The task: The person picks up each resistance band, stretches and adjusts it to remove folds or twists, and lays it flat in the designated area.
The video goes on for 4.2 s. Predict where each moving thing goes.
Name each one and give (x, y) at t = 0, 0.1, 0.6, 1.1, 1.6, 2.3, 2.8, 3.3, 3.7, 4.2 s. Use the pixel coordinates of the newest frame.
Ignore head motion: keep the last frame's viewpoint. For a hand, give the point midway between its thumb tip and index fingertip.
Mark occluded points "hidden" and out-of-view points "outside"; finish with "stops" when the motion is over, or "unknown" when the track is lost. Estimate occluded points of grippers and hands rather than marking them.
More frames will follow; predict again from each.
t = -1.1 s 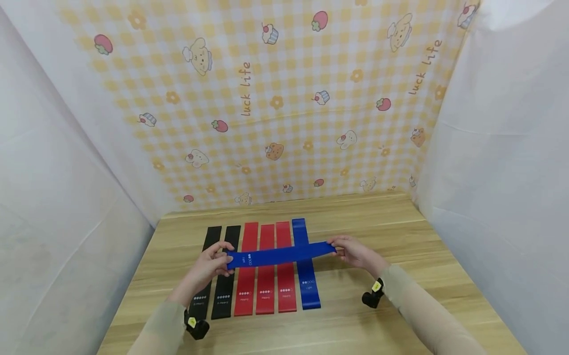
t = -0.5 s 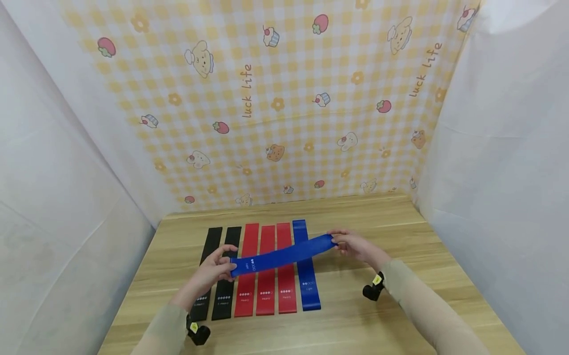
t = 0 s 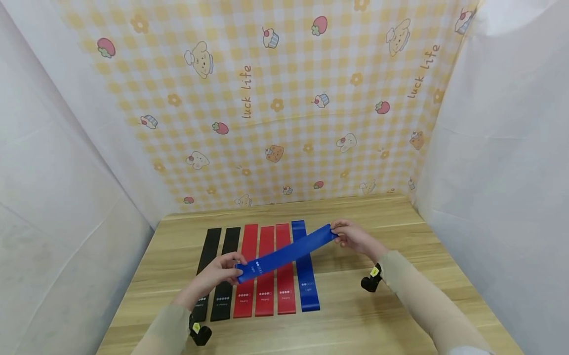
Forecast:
blue resistance band: (286, 254) (287, 256) (291, 258) (296, 263) (302, 261) (315, 255) (321, 251) (324, 252) stops
left hand: (240, 270) (241, 273) (248, 283) (261, 297) (274, 303) (303, 306) (316, 299) (326, 300) (334, 304) (333, 303)
right hand: (329, 231) (329, 231) (328, 228) (325, 224) (326, 218) (323, 210) (326, 206) (321, 207) (320, 210) (318, 212)

